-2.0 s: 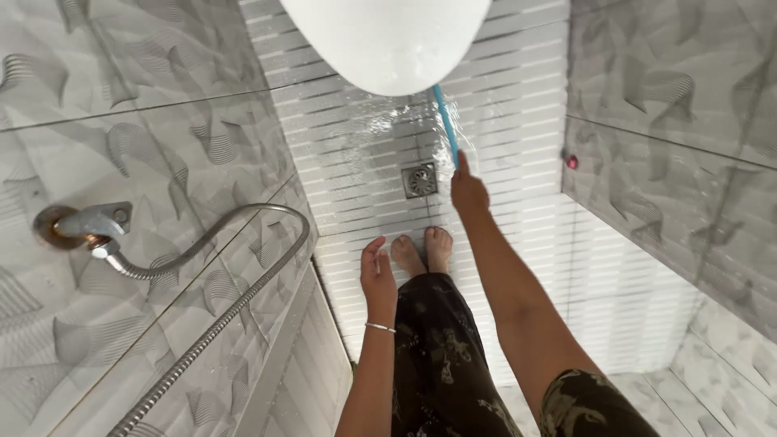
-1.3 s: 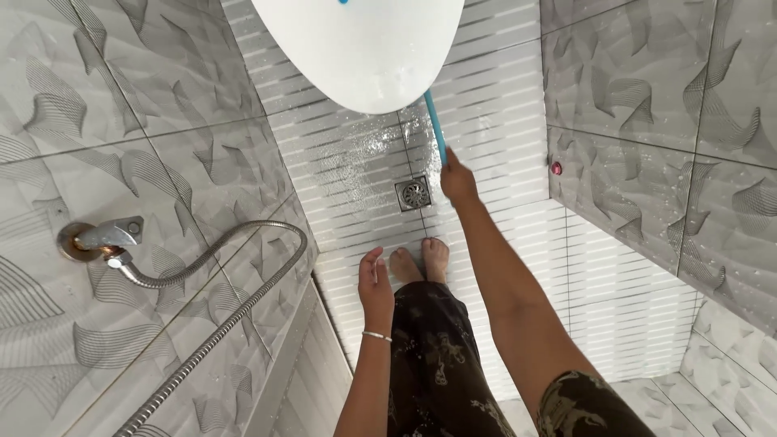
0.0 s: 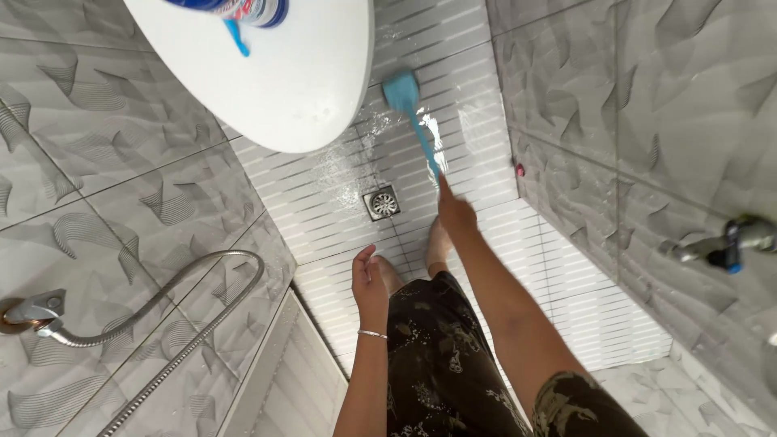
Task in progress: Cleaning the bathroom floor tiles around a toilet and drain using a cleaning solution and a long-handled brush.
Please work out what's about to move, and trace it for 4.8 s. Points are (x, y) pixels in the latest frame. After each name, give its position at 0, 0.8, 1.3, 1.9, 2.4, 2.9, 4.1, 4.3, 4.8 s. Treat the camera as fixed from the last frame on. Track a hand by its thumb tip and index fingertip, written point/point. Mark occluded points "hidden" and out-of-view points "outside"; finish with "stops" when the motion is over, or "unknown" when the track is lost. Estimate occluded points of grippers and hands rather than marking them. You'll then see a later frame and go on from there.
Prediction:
long-handled light blue scrub brush: (422, 138) (481, 190) (491, 117) (475, 54) (420, 145) (388, 168) (428, 178) (419, 160) (391, 118)
left hand: (375, 259)/(374, 248) (405, 237)/(405, 228) (401, 232)/(402, 219) (387, 232)/(388, 221) (380, 234)/(381, 224) (362, 242)/(364, 232) (354, 242)/(355, 232) (355, 239)/(357, 227) (355, 209)/(355, 199)
right hand: (441, 193)/(443, 170) (494, 251)/(499, 225) (499, 182)/(506, 159) (479, 121)/(487, 99) (438, 208)/(443, 183) (415, 222)/(411, 198) (456, 233)/(460, 210) (444, 216)/(446, 194) (412, 177)/(412, 156)

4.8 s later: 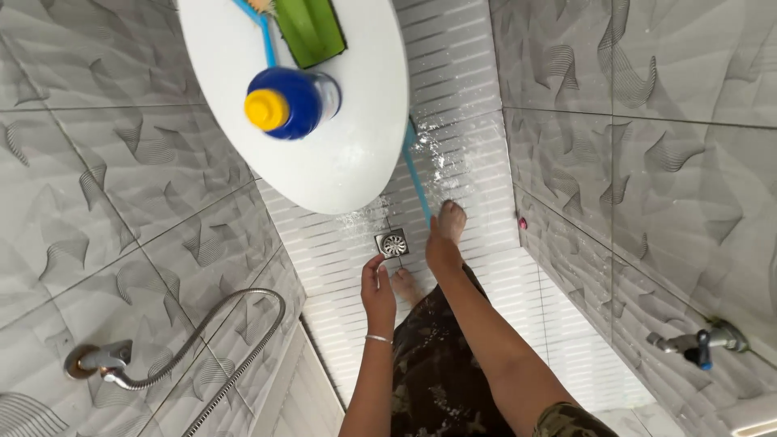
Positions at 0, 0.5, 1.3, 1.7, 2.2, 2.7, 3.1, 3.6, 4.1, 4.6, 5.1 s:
long-handled light blue scrub brush: (415, 180) (449, 171) (486, 209) (486, 91) (480, 65) (478, 56) (461, 35) (442, 18) (440, 118) (411, 100) (393, 75)
left hand: (383, 268)/(383, 257) (425, 270)/(425, 258) (439, 265)/(440, 257) (444, 244)/(444, 236) (449, 211)/(451, 202) (443, 191)/(444, 183) (438, 190)/(436, 180) (429, 184)/(428, 172) (426, 174)/(424, 155) (427, 170)/(413, 147) (430, 172)/(416, 146)
right hand: (431, 233)/(432, 214) (467, 230)/(470, 209) (491, 269)/(500, 250) (493, 154)/(501, 135) (490, 129)/(499, 110) (494, 116)/(501, 98) (480, 94)/(485, 76) (459, 73)/(466, 52) (465, 178)/(469, 156) (442, 163)/(444, 139) (428, 136)/(429, 112)

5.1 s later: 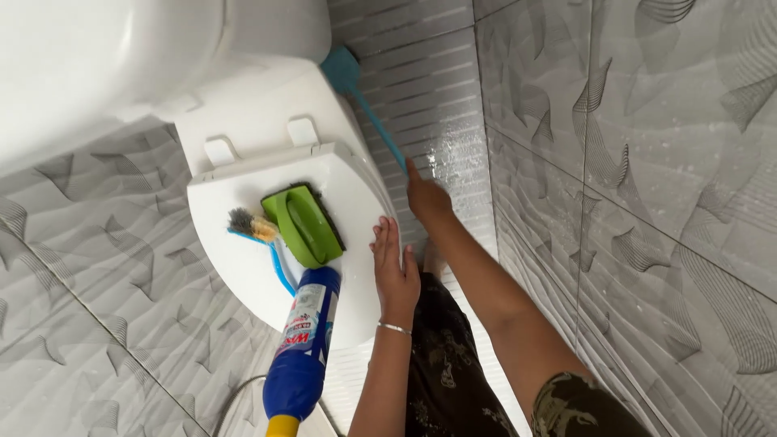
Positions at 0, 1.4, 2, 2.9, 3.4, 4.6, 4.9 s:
long-handled light blue scrub brush: (374, 119) (388, 63) (364, 64) (405, 188) (407, 209) (414, 58) (447, 51)
right hand: (411, 185)/(412, 158) (427, 122)/(428, 96) (406, 117)/(406, 91) (432, 252)/(440, 228) (428, 279)/(434, 250) (447, 119)/(456, 97) (465, 117)/(477, 109)

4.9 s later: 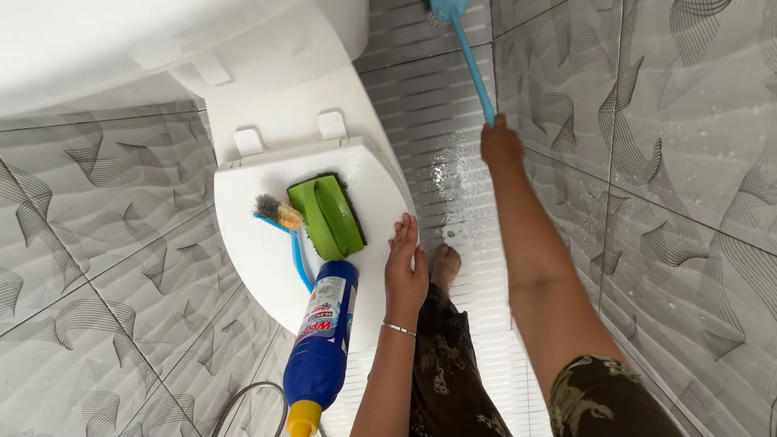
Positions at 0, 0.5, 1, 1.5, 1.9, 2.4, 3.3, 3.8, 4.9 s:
long-handled light blue scrub brush: (471, 63) (454, 58) (440, 52) (441, 59) (399, 62) (381, 68) (379, 68) (467, 51) (431, 67)
right hand: (486, 127)/(497, 120) (459, 88)/(445, 91) (460, 82)/(452, 92) (469, 91)/(460, 106) (427, 85)/(414, 104) (394, 88)/(390, 106) (390, 105)/(391, 110) (464, 94)/(461, 98) (443, 105)/(441, 112)

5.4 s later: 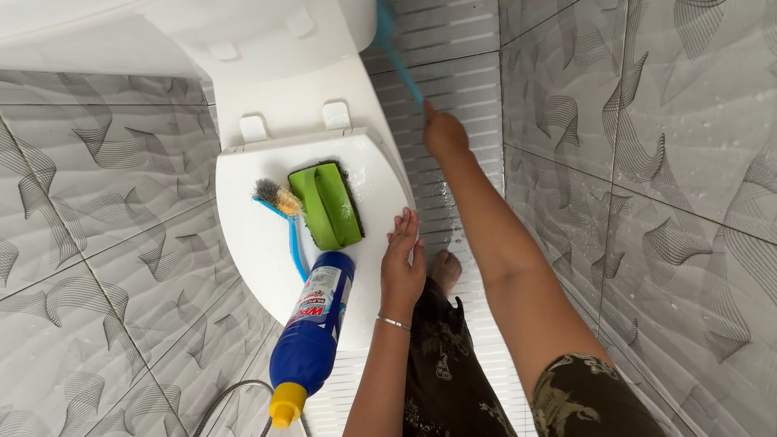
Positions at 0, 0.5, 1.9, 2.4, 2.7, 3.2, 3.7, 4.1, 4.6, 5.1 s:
long-handled light blue scrub brush: (402, 73) (490, 99) (462, 218) (487, 188) (495, 307) (494, 283) (498, 276) (500, 350) (483, 295) (449, 236)
left hand: (417, 243)/(414, 212) (422, 241)/(410, 208) (412, 356)/(408, 331) (407, 336)/(402, 313) (410, 357)/(405, 333) (422, 388)/(418, 365) (427, 409)/(423, 386) (427, 416)/(422, 391) (420, 413)/(414, 390) (414, 415)/(407, 392)
right hand: (430, 120)/(428, 98) (496, 167)/(505, 148) (462, 278)/(473, 260) (483, 246)/(493, 230) (494, 359)/(505, 342) (494, 339)/(504, 322) (501, 330)/(510, 314) (497, 406)/(509, 388) (491, 348)/(499, 330) (462, 281)/(472, 259)

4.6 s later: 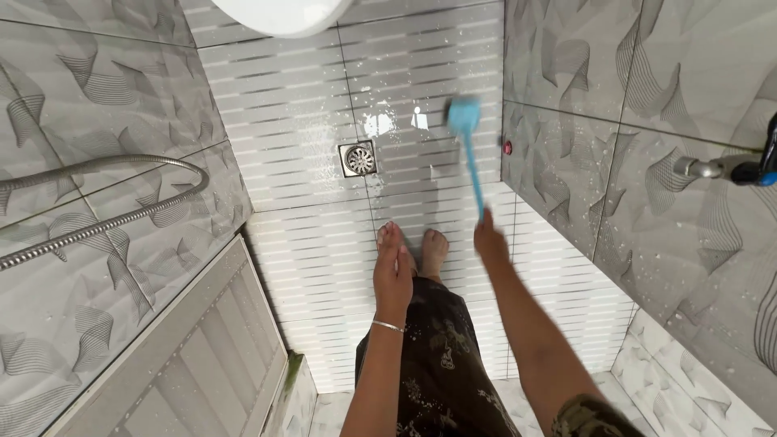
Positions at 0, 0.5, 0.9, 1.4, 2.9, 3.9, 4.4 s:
long-handled light blue scrub brush: (472, 169) (440, 90) (449, 202) (442, 94) (388, 177) (382, 83) (421, 122)
left hand: (403, 247)/(397, 225) (396, 249)/(388, 226) (386, 243)/(378, 219) (374, 244)/(368, 222) (355, 276)/(345, 253) (342, 263)/(333, 242) (352, 250)/(344, 229)
right hand: (478, 224)/(488, 207) (451, 143)/(464, 121) (460, 266)/(469, 243) (459, 166)/(465, 138) (418, 233)/(417, 207) (407, 139)/(411, 115) (442, 183)/(447, 157)

